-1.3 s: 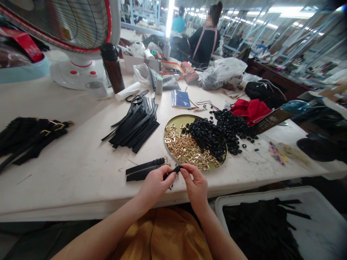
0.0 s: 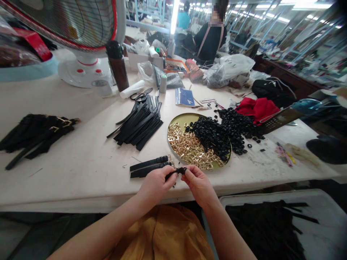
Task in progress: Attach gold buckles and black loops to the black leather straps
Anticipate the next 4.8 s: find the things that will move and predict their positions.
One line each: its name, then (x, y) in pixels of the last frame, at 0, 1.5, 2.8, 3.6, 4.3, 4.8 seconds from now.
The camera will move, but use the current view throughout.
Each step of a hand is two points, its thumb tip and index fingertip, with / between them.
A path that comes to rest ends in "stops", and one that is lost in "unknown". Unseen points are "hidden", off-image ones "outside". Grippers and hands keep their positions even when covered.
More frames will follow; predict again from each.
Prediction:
black leather strap with gold buckle: (172, 174) (173, 175) (174, 181) (176, 190) (168, 180) hidden
left hand: (176, 175)/(176, 180) (173, 178)/(177, 171) (179, 188)/(179, 180) (176, 193)/(179, 193) (169, 180)/(167, 187) (159, 171)/(162, 161)
right hand: (185, 170)/(185, 171) (181, 176)/(177, 176) (180, 177)/(183, 173) (180, 188)/(177, 188) (178, 173)/(177, 181) (166, 170)/(170, 159)

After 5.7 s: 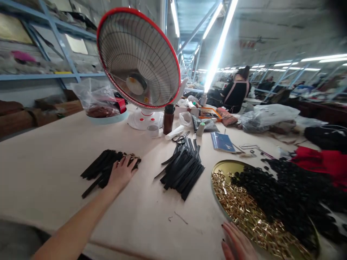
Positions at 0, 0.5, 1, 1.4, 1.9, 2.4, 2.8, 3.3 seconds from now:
black leather strap: hidden hidden (179, 147) (250, 243) outside outside (264, 246) (249, 254)
small black loop: hidden hidden hidden hidden hidden (303, 228) (284, 244) (262, 251)
left hand: (135, 168)/(136, 159) (146, 156)/(145, 151) (182, 153)/(178, 152) (263, 258)/(247, 243) (268, 251)/(265, 251) (283, 252)/(285, 247) (279, 254)/outside outside/(256, 256)
right hand: (224, 244)/(222, 226) (220, 241)/(219, 222) (230, 241)/(228, 224) outside (308, 236)/(299, 235) (302, 231)/(300, 233) (285, 246)/(283, 250) (265, 254)/(264, 248)

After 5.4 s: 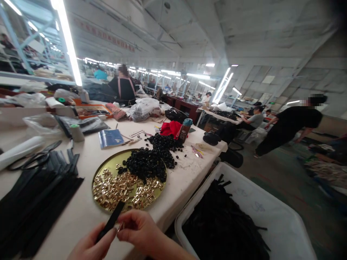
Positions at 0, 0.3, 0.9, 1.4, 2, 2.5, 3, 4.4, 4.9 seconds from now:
black leather strap: (106, 228) (87, 252) (88, 246) (95, 243) (100, 247) (100, 240) (94, 238) (84, 252) outside
gold buckle: (120, 228) (119, 230) (124, 216) (110, 236) (113, 239) (113, 236) hidden hidden hidden
small black loop: hidden hidden hidden hidden hidden hidden (145, 180) (116, 236) (118, 243)
left hand: (121, 223)/(119, 229) (117, 231)/(119, 236) (110, 236)/(113, 246) (115, 238)/(113, 253) (118, 243)/outside (120, 236)/(112, 250) (116, 225)/(118, 231) (111, 238)/(111, 231) (113, 253)/(115, 251)
right hand: (117, 235)/(117, 220) (119, 236)/(120, 224) (128, 216)/(130, 212) (120, 228)/(121, 233) (120, 236)/(122, 244) (120, 234)/(121, 242) (147, 181)/(145, 182) (116, 230)/(113, 236) (120, 233)/(124, 238)

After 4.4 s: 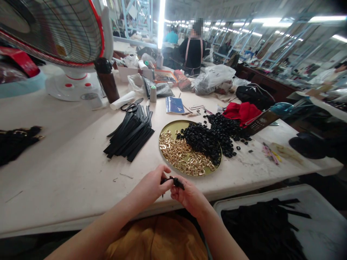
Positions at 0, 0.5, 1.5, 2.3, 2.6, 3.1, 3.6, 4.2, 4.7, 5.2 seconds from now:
black leather strap: (168, 181) (167, 186) (160, 187) (146, 172) (143, 170) stops
black leather strap: hidden hidden hidden hidden (167, 168) (163, 191) (159, 194) (158, 194) (159, 199) (158, 198)
left hand: (172, 180)/(171, 176) (173, 190)/(173, 190) (165, 191)/(169, 185) (142, 143)/(142, 142) (161, 175)/(167, 168) (173, 185)/(176, 177) (169, 185)/(173, 177) (169, 184)/(171, 180) (168, 187)/(173, 179) (168, 183)/(173, 179)
right hand: (178, 178)/(173, 180) (179, 181)/(179, 186) (170, 184)/(170, 183) (169, 174)/(167, 172) (186, 166)/(183, 165) (192, 154)/(192, 152) (192, 155)/(191, 155) (199, 155)/(196, 154) (200, 153)/(200, 150) (193, 151)/(195, 152)

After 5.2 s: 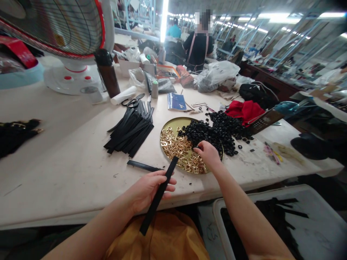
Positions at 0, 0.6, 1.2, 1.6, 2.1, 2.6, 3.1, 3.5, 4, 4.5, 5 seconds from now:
black leather strap: (159, 194) (164, 192) (161, 189) (163, 197) (173, 183) (168, 184) (153, 190) (153, 188) (157, 180) (157, 184) (154, 191)
gold buckle: hidden hidden hidden hidden hidden hidden hidden (188, 146) (173, 171) (172, 175) (172, 181)
small black loop: (194, 149) (184, 169) (186, 172) (185, 172) (176, 182) hidden hidden hidden hidden hidden hidden
left hand: (170, 179)/(175, 176) (173, 175)/(180, 177) (172, 177)/(176, 177) (175, 186)/(177, 187) (175, 184)/(174, 191) (169, 185)/(171, 174) (168, 172)/(168, 178) (167, 171)/(166, 175) (175, 169)/(171, 172) (170, 178)/(171, 177) (173, 181)/(172, 183)
right hand: (195, 149)/(197, 149) (188, 170)/(185, 166) (187, 172)/(186, 167) (187, 172)/(184, 169) (178, 184)/(175, 179) (174, 181)/(174, 180) (185, 150)/(183, 149) (188, 145)/(186, 146) (175, 171)/(174, 168) (172, 178)/(173, 174) (173, 181)/(172, 178)

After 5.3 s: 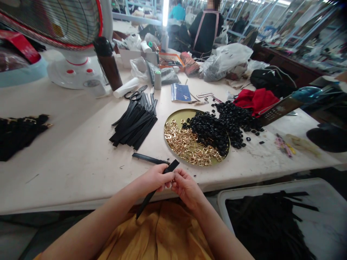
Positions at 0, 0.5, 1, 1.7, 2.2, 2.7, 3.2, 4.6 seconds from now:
black leather strap: (157, 186) (172, 173) (171, 177) (173, 176) (173, 175) (173, 176) (175, 175) (177, 171)
gold buckle: (174, 178) (179, 169) (178, 173) (180, 171) (177, 174) (177, 173) (178, 175) (173, 168)
left hand: (175, 175)/(173, 178) (176, 173)/(176, 180) (176, 178)/(176, 183) (175, 179)/(176, 183) (176, 177)/(173, 183) (178, 177)/(175, 184) (177, 175)/(174, 184) (181, 173)/(178, 171)
right hand: (175, 174)/(175, 176) (184, 166)/(184, 165) (180, 171)/(181, 170) (182, 170)/(182, 169) (182, 170)/(179, 176) (181, 173)/(182, 176) (184, 170)/(184, 177) (185, 169)/(181, 177)

